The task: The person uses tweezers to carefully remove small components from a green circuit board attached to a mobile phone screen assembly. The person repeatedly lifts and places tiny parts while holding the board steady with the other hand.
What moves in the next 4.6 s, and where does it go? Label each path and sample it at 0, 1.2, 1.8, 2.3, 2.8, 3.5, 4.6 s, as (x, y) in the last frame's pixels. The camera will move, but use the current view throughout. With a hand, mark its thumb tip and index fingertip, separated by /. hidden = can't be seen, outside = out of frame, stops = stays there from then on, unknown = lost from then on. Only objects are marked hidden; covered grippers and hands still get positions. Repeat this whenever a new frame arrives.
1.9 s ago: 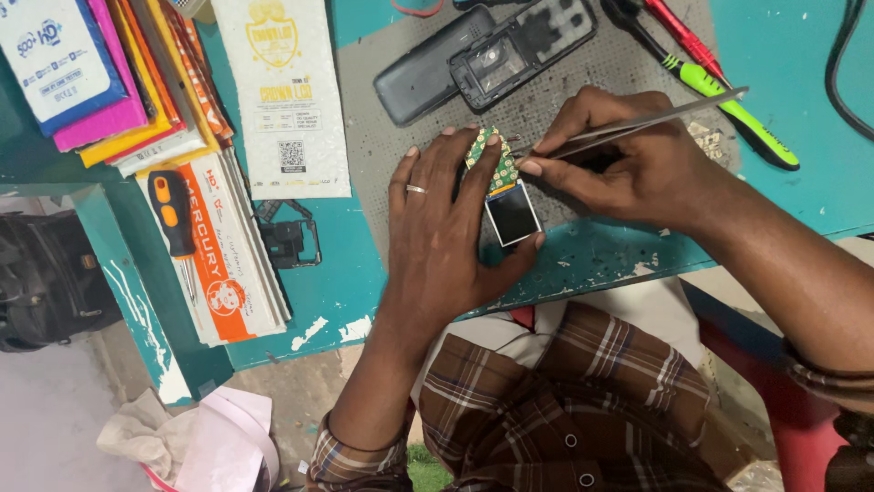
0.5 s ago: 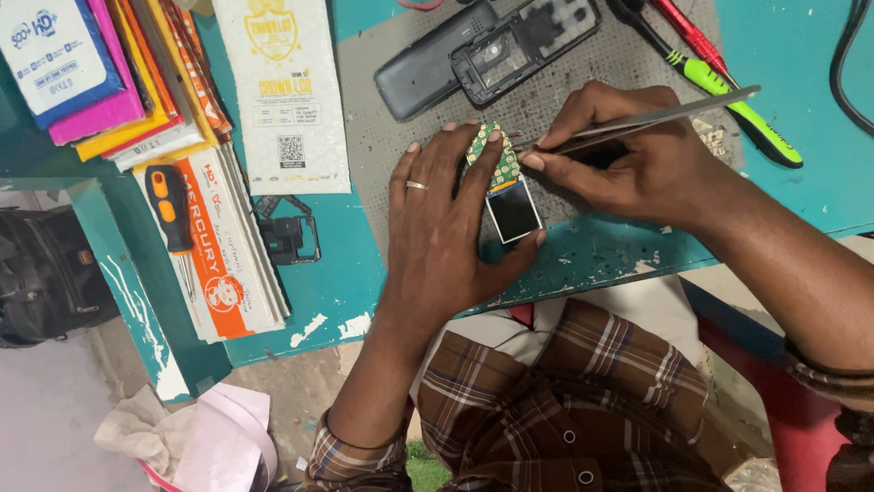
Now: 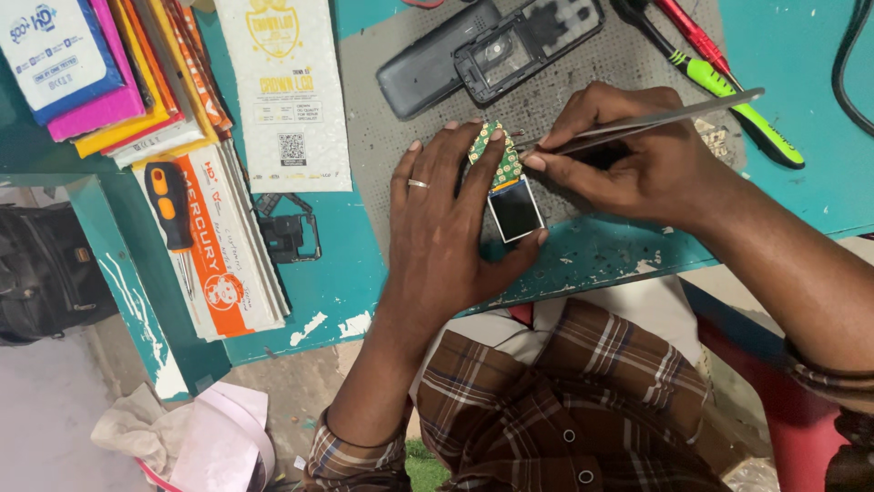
metal tweezers: (645, 120) (642, 131) (639, 129) (644, 128) (713, 74) (686, 102) (661, 278)
green phone circuit board with screen: (507, 183) (505, 184) (503, 184) (507, 184) (494, 176) (462, 175) (458, 179)
left hand: (538, 236)/(497, 136) (539, 236)/(498, 138) (538, 235)/(496, 137) (537, 237)/(497, 139) (556, 202)/(436, 109) (472, 225)/(456, 152) (532, 290)/(538, 276)
right hand: (541, 169)/(556, 150) (541, 175)/(551, 157) (538, 173)/(549, 152) (539, 173)/(553, 154) (590, 70)/(623, 47) (593, 95)/(603, 62) (588, 300)/(576, 269)

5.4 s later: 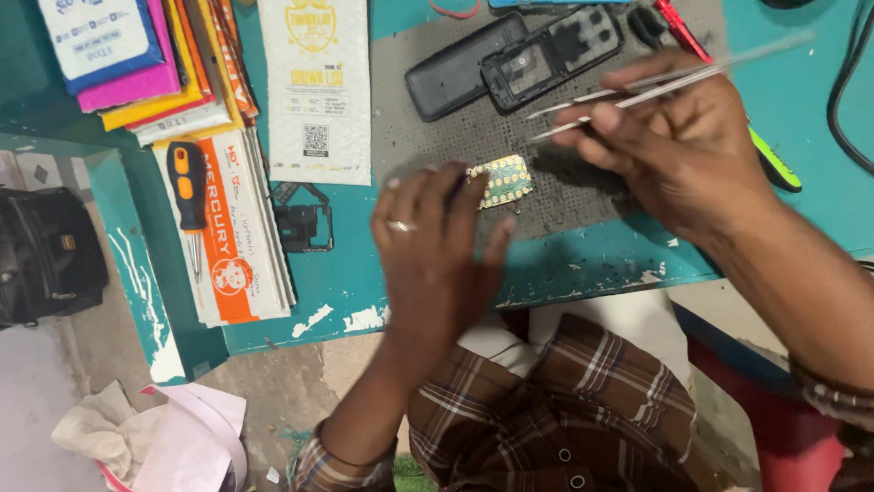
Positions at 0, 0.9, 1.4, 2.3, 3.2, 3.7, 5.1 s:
metal tweezers: (666, 85) (622, 99) (611, 91) (606, 96) (601, 96) stops
left hand: (521, 222)/(488, 172) (503, 211)/(485, 196) (505, 206)/(472, 207) (505, 207)/(474, 194) (504, 207)/(472, 199) (504, 208)/(478, 186) (503, 210)/(468, 202)
right hand: (605, 111)/(605, 83) (545, 151)/(553, 124) (536, 152)/(546, 130) (528, 155)/(541, 130) (524, 161)/(538, 134) stops

